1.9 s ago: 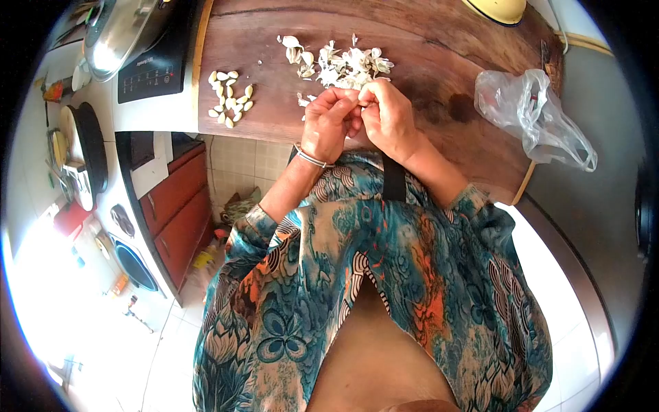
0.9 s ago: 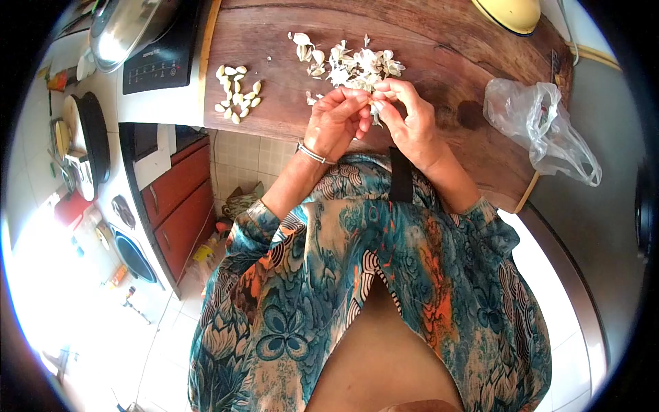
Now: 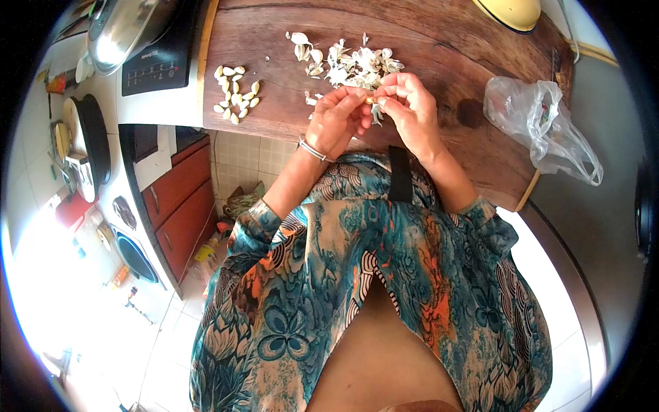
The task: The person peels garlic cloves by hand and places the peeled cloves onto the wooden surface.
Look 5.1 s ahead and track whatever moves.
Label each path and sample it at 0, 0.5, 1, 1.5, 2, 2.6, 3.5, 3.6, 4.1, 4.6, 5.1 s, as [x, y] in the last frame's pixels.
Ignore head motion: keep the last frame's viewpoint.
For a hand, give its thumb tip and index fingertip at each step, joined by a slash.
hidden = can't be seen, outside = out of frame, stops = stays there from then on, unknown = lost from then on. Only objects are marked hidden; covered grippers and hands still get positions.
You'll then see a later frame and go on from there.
left hand: [360, 93]/[367, 94] [368, 100]/[369, 88] [367, 100]/[370, 89] [368, 107]/[370, 94] [369, 102]/[375, 93] [359, 98]/[366, 86] [367, 105]/[370, 96] [367, 106]/[370, 95] [365, 105]/[372, 95] [359, 101]/[363, 97] [351, 92]/[356, 87]
right hand: [382, 100]/[384, 84] [383, 95]/[386, 81] [388, 90]/[391, 72] [379, 98]/[379, 75] [384, 94]/[388, 80] [389, 92]/[389, 77] [379, 100]/[377, 84] [379, 101]/[377, 85] [380, 99]/[380, 86] [381, 95]/[384, 84] [384, 93]/[387, 80]

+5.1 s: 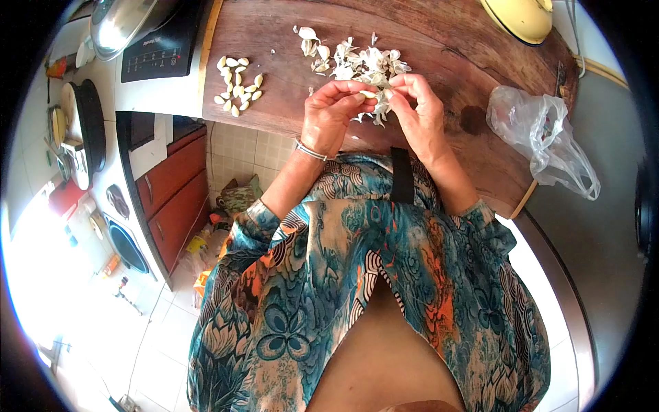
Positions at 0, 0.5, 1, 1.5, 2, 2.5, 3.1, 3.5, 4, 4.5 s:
small garlic clove: [369, 95] [373, 96] [373, 97] [370, 100] [339, 81] [263, 64] hidden hidden hidden hidden
garlic clove: [323, 51] [323, 51] [323, 51] [323, 51] [323, 51] [323, 51] [359, 62] [366, 80] [363, 99] [368, 116]
left hand: [358, 92]/[364, 87] [361, 97]/[365, 91] [370, 100]/[372, 87] [369, 105]/[371, 87] [335, 86]/[340, 69] [263, 71]/[262, 57] [353, 80]/[354, 63] [365, 86]/[370, 77] [362, 106]/[368, 92] [363, 122]/[364, 113]
right hand: [391, 95]/[395, 82] [387, 98]/[389, 82] [388, 102]/[390, 89] [390, 96]/[394, 86] [405, 87]/[408, 76] [380, 56]/[378, 46] [369, 69]/[375, 58] [382, 82]/[379, 63] [375, 100]/[365, 78] [373, 118]/[368, 100]

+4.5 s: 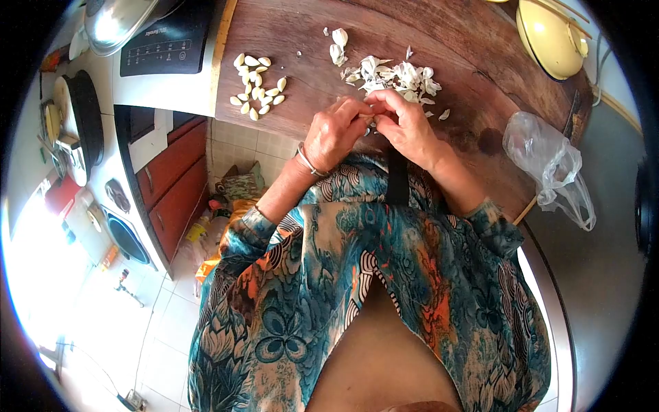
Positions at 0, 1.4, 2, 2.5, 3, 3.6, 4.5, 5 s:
garlic clove: [371, 116] [374, 120] [382, 129] [372, 110] [374, 111] [376, 108] [375, 110] [369, 111]
left hand: [365, 121]/[367, 113] [370, 125]/[375, 114] [375, 134]/[379, 126] [370, 113]/[374, 106] [373, 116]/[375, 107] [372, 113]/[372, 106] [366, 111]/[367, 105] [359, 111]/[365, 104]
right hand: [375, 118]/[370, 99] [384, 119]/[377, 99] [384, 128]/[385, 122] [401, 113]/[401, 92] [392, 113]/[397, 97] [385, 112]/[387, 101] [386, 114]/[389, 102] [388, 110]/[386, 96]

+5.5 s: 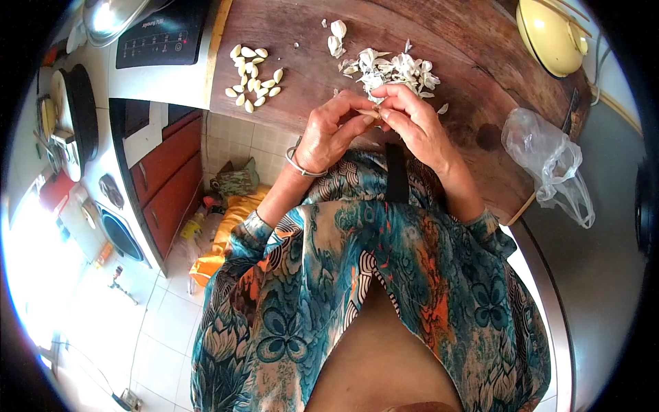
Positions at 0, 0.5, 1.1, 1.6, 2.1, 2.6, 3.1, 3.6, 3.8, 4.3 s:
garlic clove: [371, 113] [374, 120] [375, 117] [368, 114] [371, 113] [374, 118] [382, 121] [371, 107] [371, 108] [376, 110]
left hand: [369, 118]/[372, 107] [373, 125]/[375, 120] [372, 116]/[376, 114] [359, 109]/[367, 104] [364, 112]/[368, 107] [369, 119]/[372, 116] [378, 122]/[379, 119] [364, 106]/[371, 102] [366, 109]/[370, 103] [367, 107]/[376, 103]

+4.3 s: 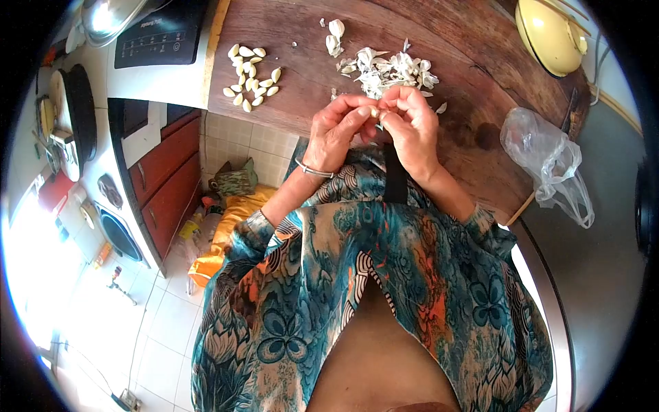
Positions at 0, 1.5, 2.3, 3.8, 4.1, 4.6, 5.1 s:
garlic clove: [375, 111] [365, 118] [368, 109] [368, 117] [367, 114] [351, 108] [356, 108]
left hand: [366, 108]/[375, 105] [360, 114]/[364, 106] [370, 116]/[370, 103] [364, 121]/[368, 114] [362, 118]/[367, 111] [341, 105]/[348, 97] [344, 105]/[352, 96]

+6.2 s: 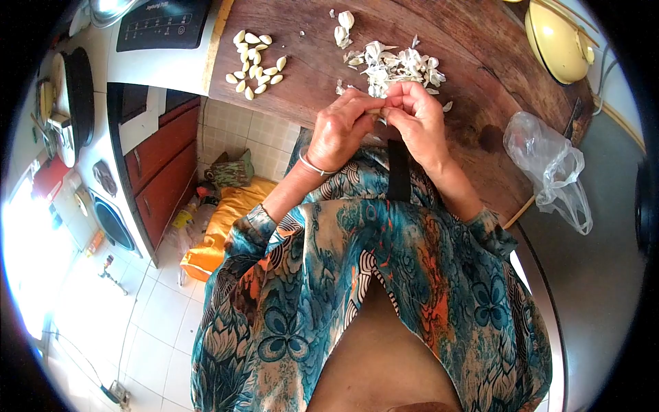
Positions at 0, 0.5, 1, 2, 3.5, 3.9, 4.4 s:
garlic clove: [376, 109] [371, 103] [374, 105] [375, 104] [359, 95] [371, 106] [374, 108]
left hand: [372, 117]/[382, 103] [375, 111]/[374, 93] [374, 114]/[377, 95] [376, 113]/[377, 97] [356, 98]/[358, 83] [372, 111]/[373, 96] [374, 114]/[376, 101]
right hand: [385, 108]/[388, 94] [390, 101]/[392, 90] [384, 107]/[384, 92] [387, 103]/[384, 88] [398, 101]/[397, 87] [381, 106]/[382, 86] [384, 104]/[384, 87]

